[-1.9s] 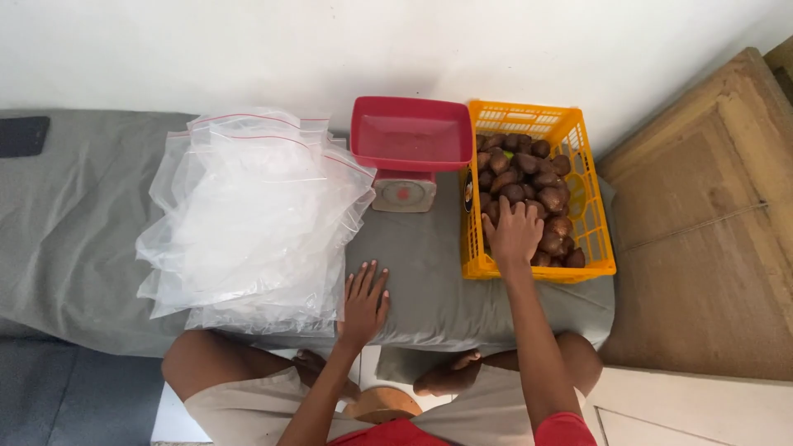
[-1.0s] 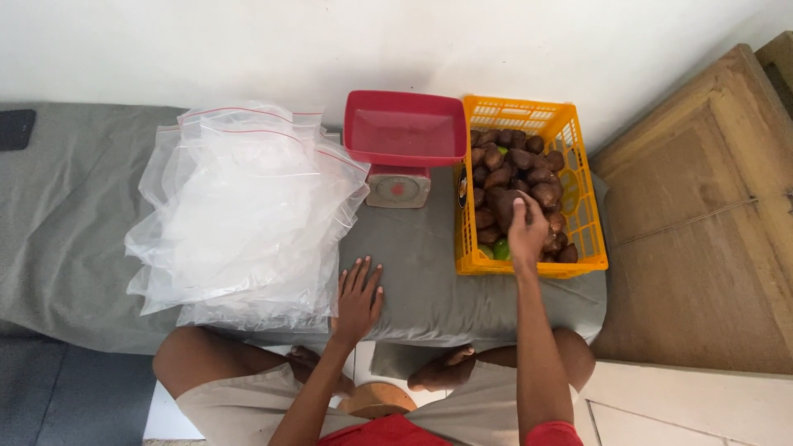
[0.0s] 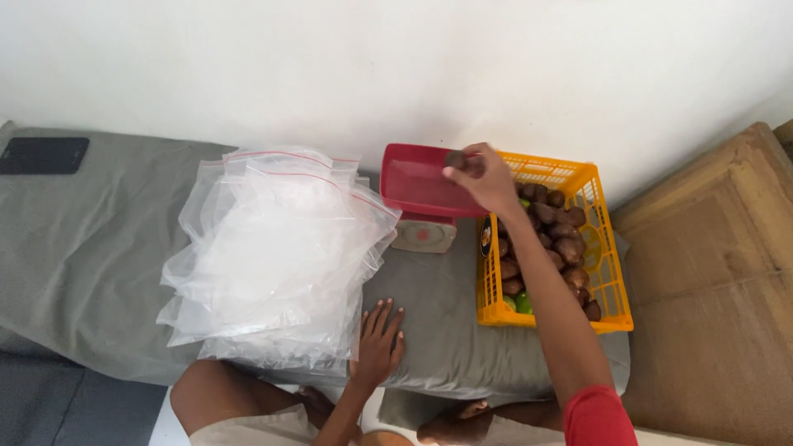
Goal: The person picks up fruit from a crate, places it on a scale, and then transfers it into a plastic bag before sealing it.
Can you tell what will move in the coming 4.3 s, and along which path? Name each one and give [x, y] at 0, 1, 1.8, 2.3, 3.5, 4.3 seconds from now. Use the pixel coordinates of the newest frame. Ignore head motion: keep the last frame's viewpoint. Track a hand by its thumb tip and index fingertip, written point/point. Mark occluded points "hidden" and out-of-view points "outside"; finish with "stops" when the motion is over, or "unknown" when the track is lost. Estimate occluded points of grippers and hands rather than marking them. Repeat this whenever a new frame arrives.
brown salak fruit: [462, 162] [409, 173] stops
brown salak fruit: hidden hidden hidden [503, 272] [446, 163] [445, 179]
left hand: [401, 332]/[403, 310] [401, 333]/[403, 310] [429, 304]/[430, 290] [495, 297]/[497, 253] [456, 178]/[443, 155] [450, 192]/[442, 162]
right hand: [445, 171]/[459, 157] [412, 186]/[410, 161] [515, 282]/[542, 268] [510, 264]/[503, 269] [527, 267]/[542, 262] [514, 264]/[532, 255]

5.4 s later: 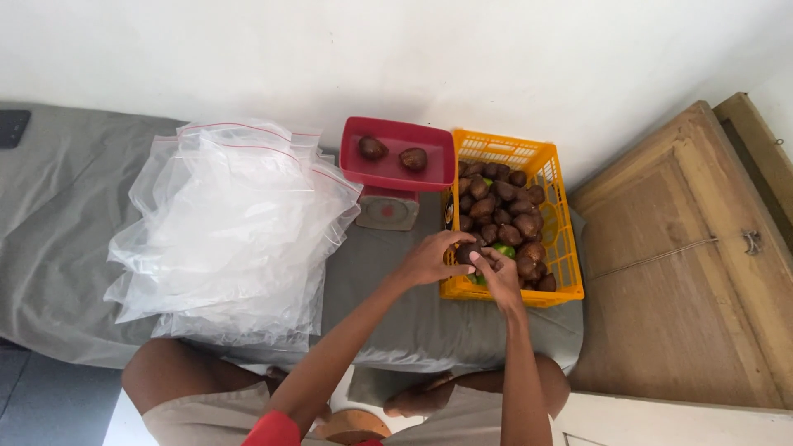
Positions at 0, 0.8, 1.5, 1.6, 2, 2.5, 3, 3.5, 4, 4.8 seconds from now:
brown salak fruit: [467, 253] [384, 145] [385, 159] [387, 159] [391, 164] stops
brown salak fruit: hidden hidden hidden hidden hidden [511, 232] [449, 240] [434, 222] [422, 153] [418, 162]
left hand: [474, 266]/[475, 236] [396, 162]/[373, 140] [384, 159]/[373, 147] [389, 164]/[373, 147] [400, 225]/[399, 208] [408, 280]/[410, 258] [450, 264]/[441, 227] [443, 237]/[426, 214] [430, 169]/[414, 149] [420, 171]/[420, 153]
right hand: [473, 252]/[469, 252] [485, 244]/[480, 246] [484, 243]/[481, 244] [492, 241]/[490, 240] [509, 241]/[528, 226] [500, 235]/[517, 228] [454, 248]/[454, 241] [452, 238]/[447, 228] [496, 233]/[515, 224] [506, 237]/[517, 230]

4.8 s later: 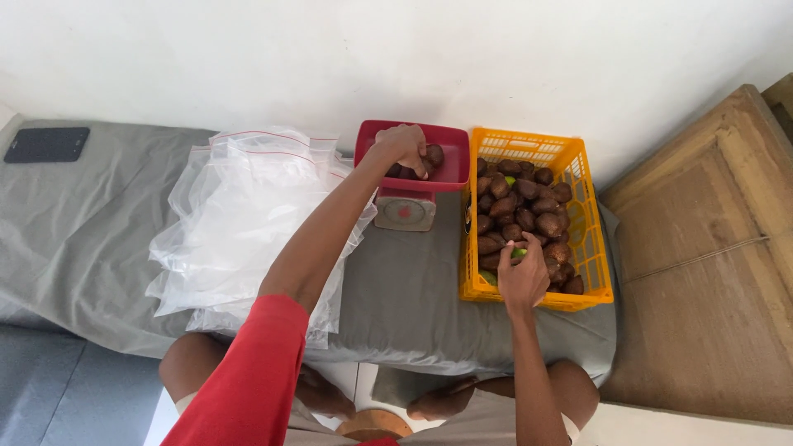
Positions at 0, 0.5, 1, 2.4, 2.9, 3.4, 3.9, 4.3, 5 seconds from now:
brown salak fruit: [421, 167] [418, 171] [426, 183] stops
clear zip bag with red seal: [260, 225] [260, 225] [260, 225] [323, 251] [370, 228] [300, 99] [277, 213] [284, 233] [305, 257]
left hand: [424, 177]/[425, 158] [432, 175]/[424, 155] [403, 163]/[398, 136] [320, 189]/[305, 167] [257, 122]/[224, 152] [44, 72]/outside [201, 297]/[188, 300] [215, 324]/[212, 309] [231, 310]/[245, 305]
right hand: [514, 244]/[526, 236] [516, 244]/[526, 238] [519, 242]/[528, 236] [416, 213]/[430, 194] [456, 165]/[477, 157] [417, 88]/[428, 79] [362, 265]/[364, 254] [380, 284]/[380, 269] [406, 270]/[398, 265]

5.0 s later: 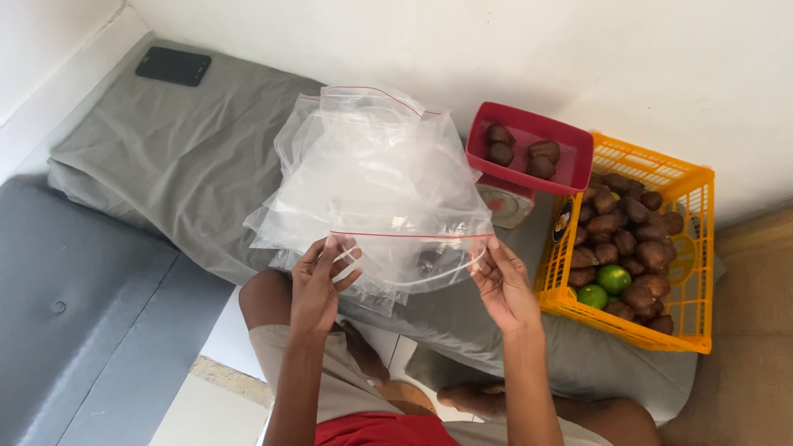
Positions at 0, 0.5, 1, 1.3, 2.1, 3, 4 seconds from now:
clear zip bag with red seal: [396, 211] [415, 231] [426, 243] [434, 244] [438, 233] [434, 260] [453, 249]
left hand: [330, 240]/[341, 239] [335, 252]/[340, 265] [342, 269]/[333, 281] [378, 281]/[365, 273] [363, 266]/[361, 246] [351, 263]/[356, 273] [385, 276]/[380, 267]
right hand: [494, 247]/[486, 240] [510, 276]/[503, 275] [516, 294]/[514, 297] [498, 298]/[509, 294] [524, 287]/[532, 275] [522, 306]/[514, 300] [516, 296]/[521, 295]

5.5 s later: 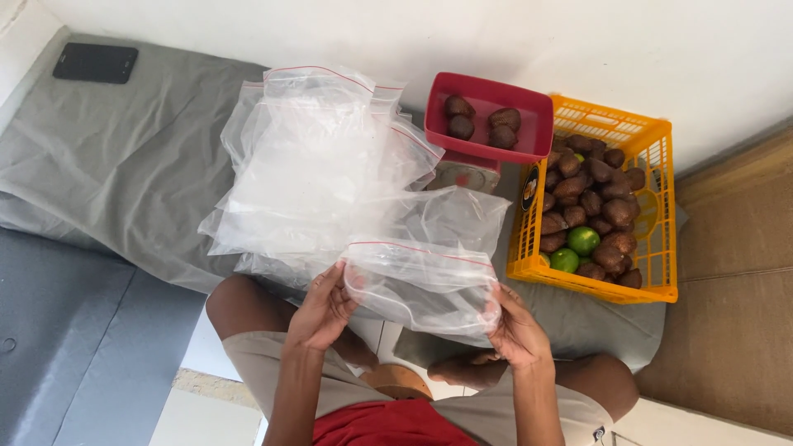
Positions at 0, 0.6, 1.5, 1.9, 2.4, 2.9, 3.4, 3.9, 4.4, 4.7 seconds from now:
clear zip bag with red seal: [428, 264] [436, 273] [442, 246] [438, 277] [434, 305] [441, 301] [446, 279] [444, 263] [438, 293] [433, 314]
left hand: [340, 268]/[350, 270] [336, 266]/[326, 281] [362, 271]/[356, 251] [376, 278]/[380, 263] [357, 278]/[369, 275] [350, 272]/[341, 288] [373, 288]/[371, 265] [369, 270]/[358, 250] [363, 284]/[371, 271] [358, 290]/[368, 284]
right hand: [493, 288]/[490, 285] [518, 288]/[497, 286] [519, 284]/[524, 268] [511, 286]/[510, 271] [510, 305]/[502, 296] [534, 303]/[518, 306] [522, 302]/[527, 300] [525, 287]/[540, 275] [513, 295]/[510, 282] [512, 308]/[504, 295]

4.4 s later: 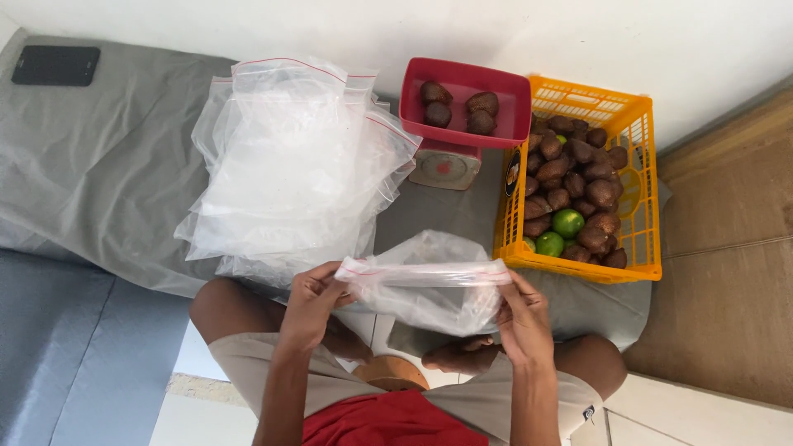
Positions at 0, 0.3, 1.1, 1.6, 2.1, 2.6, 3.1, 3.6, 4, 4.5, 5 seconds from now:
clear zip bag with red seal: [426, 282] [423, 304] [422, 305] [433, 278] [430, 272] [428, 270] [437, 266] [441, 263] [438, 270] [425, 297] [434, 295]
left hand: [350, 278]/[357, 265] [346, 284]/[356, 278] [335, 288]/[326, 301] [365, 320]/[352, 292] [370, 296]/[352, 257] [360, 274]/[349, 241] [365, 279]/[363, 251] [358, 272]/[351, 253] [362, 282]/[353, 254] [351, 276]/[363, 266] [349, 280]/[348, 285]
right hand: [502, 280]/[499, 268] [502, 294]/[494, 281] [512, 304]/[501, 310] [501, 309]/[515, 296] [502, 284]/[512, 280] [500, 297]/[512, 277] [517, 284]/[534, 265] [525, 285]/[534, 270] [513, 286]/[526, 264] [497, 290]/[495, 273] [514, 298]/[505, 284]

